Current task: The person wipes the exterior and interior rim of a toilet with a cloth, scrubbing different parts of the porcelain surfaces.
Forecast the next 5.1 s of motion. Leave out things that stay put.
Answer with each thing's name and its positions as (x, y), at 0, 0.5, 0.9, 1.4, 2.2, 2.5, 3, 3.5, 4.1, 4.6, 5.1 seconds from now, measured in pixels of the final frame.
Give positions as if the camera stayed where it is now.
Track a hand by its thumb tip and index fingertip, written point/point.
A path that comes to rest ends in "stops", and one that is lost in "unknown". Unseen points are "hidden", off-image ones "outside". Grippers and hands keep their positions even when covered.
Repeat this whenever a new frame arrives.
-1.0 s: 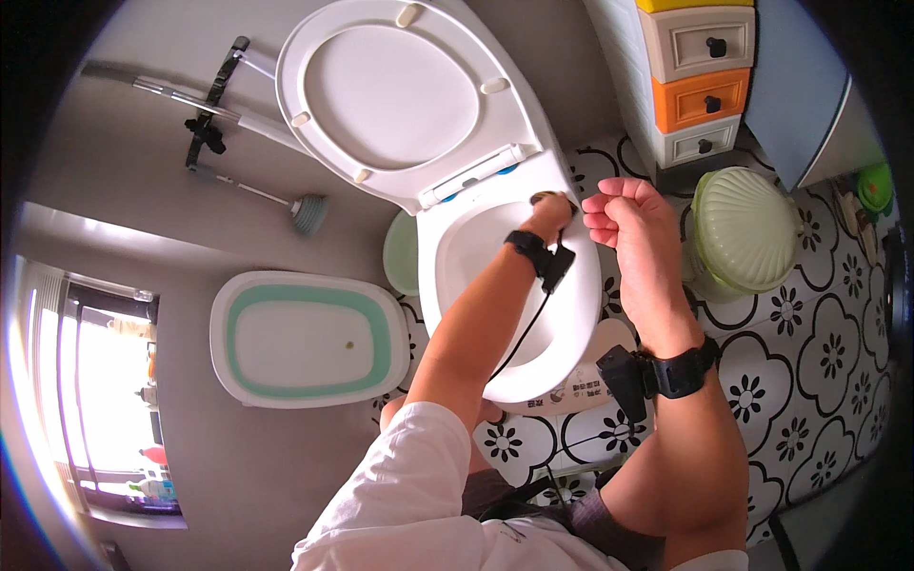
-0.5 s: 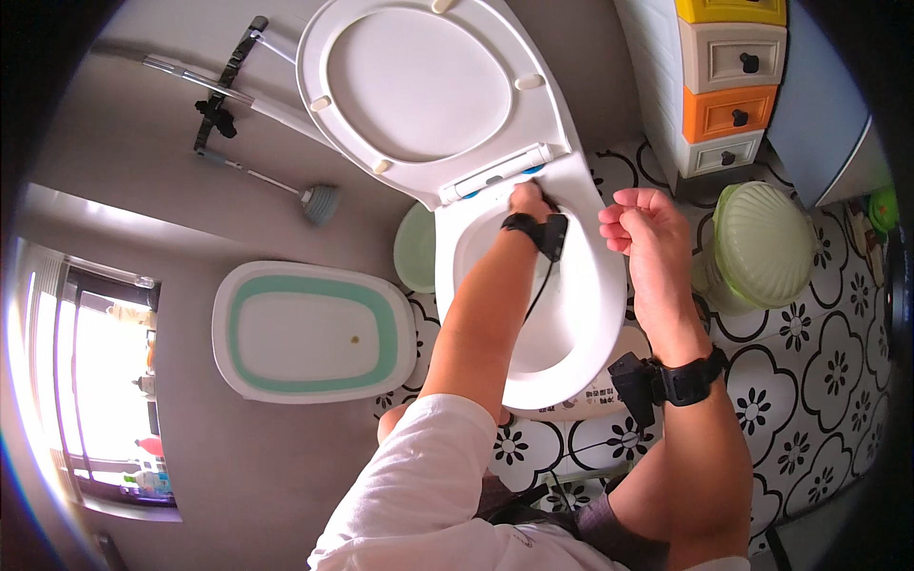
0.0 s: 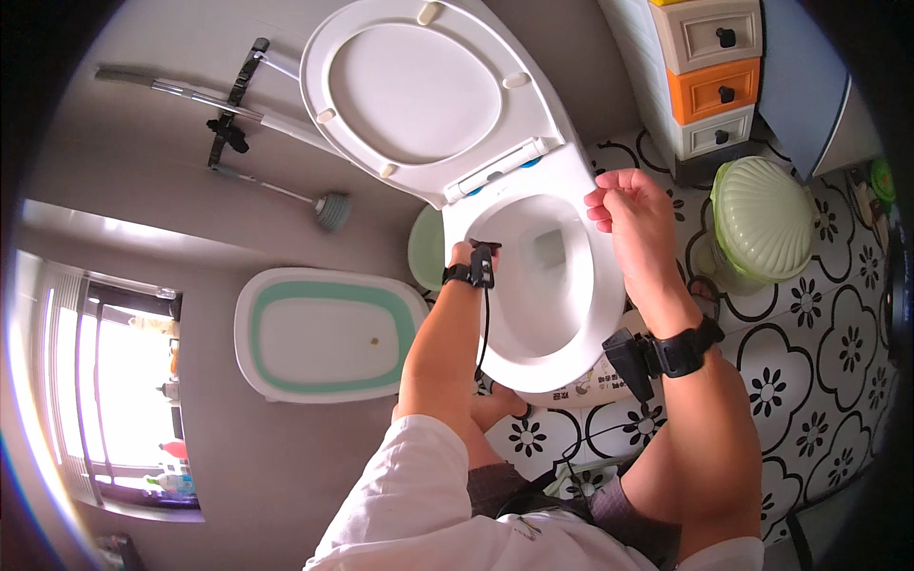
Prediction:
dark brown cleaning cloth: (483, 247) (469, 235) (471, 276) (472, 301) (466, 256) (495, 335) (480, 317) (558, 343) (548, 357) (516, 344) (496, 338)
left hand: (470, 245)/(477, 241) (461, 233)/(469, 227) (466, 299)/(476, 292) (474, 330)/(481, 312) (467, 277)/(475, 261) (495, 357)/(499, 340) (486, 338)/(491, 325) (554, 360)/(549, 350) (546, 364)/(544, 352) (465, 316)/(475, 301) (452, 332)/(461, 327)
right hand: (609, 193)/(597, 186) (583, 192)/(574, 190) (572, 190)/(563, 190) (561, 202)/(554, 204) (559, 201)/(549, 202) (556, 207)/(547, 210) (547, 208)/(539, 210) (539, 215)/(530, 213) (535, 326)/(536, 295) (522, 355)/(528, 341) (503, 348)/(499, 319)

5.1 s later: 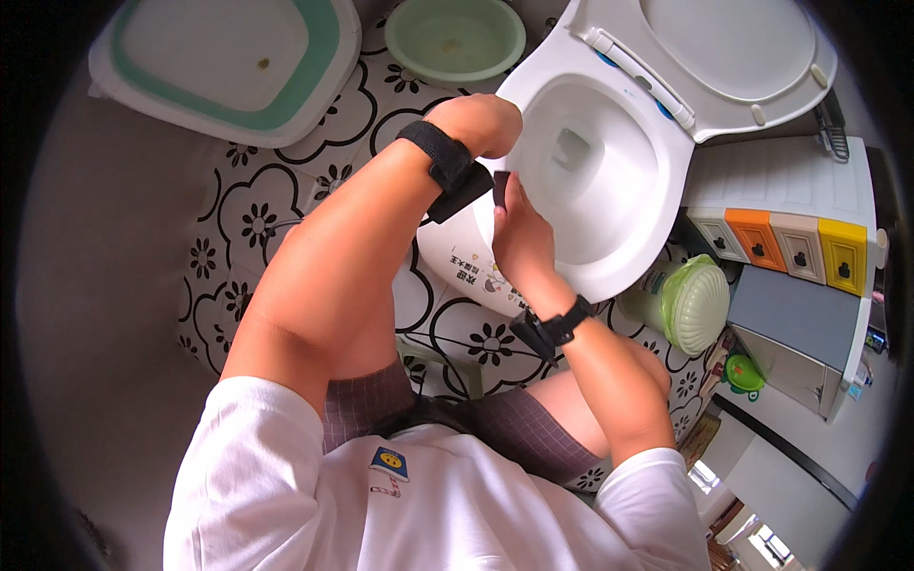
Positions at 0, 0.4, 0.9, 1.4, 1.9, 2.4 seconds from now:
dark brown cleaning cloth: (501, 188) (530, 256) (514, 220) (528, 245) (631, 232) (595, 257)
left hand: (471, 142)/(475, 143) (476, 133)/(479, 133) (492, 138)/(489, 138) (495, 140)/(491, 137) (486, 132)/(490, 130) (490, 129)/(490, 126)
right hand: (504, 207)/(522, 175) (547, 272)/(545, 240) (521, 226)/(524, 217) (538, 253)/(539, 248) (621, 256)/(621, 237) (591, 266)/(592, 255)

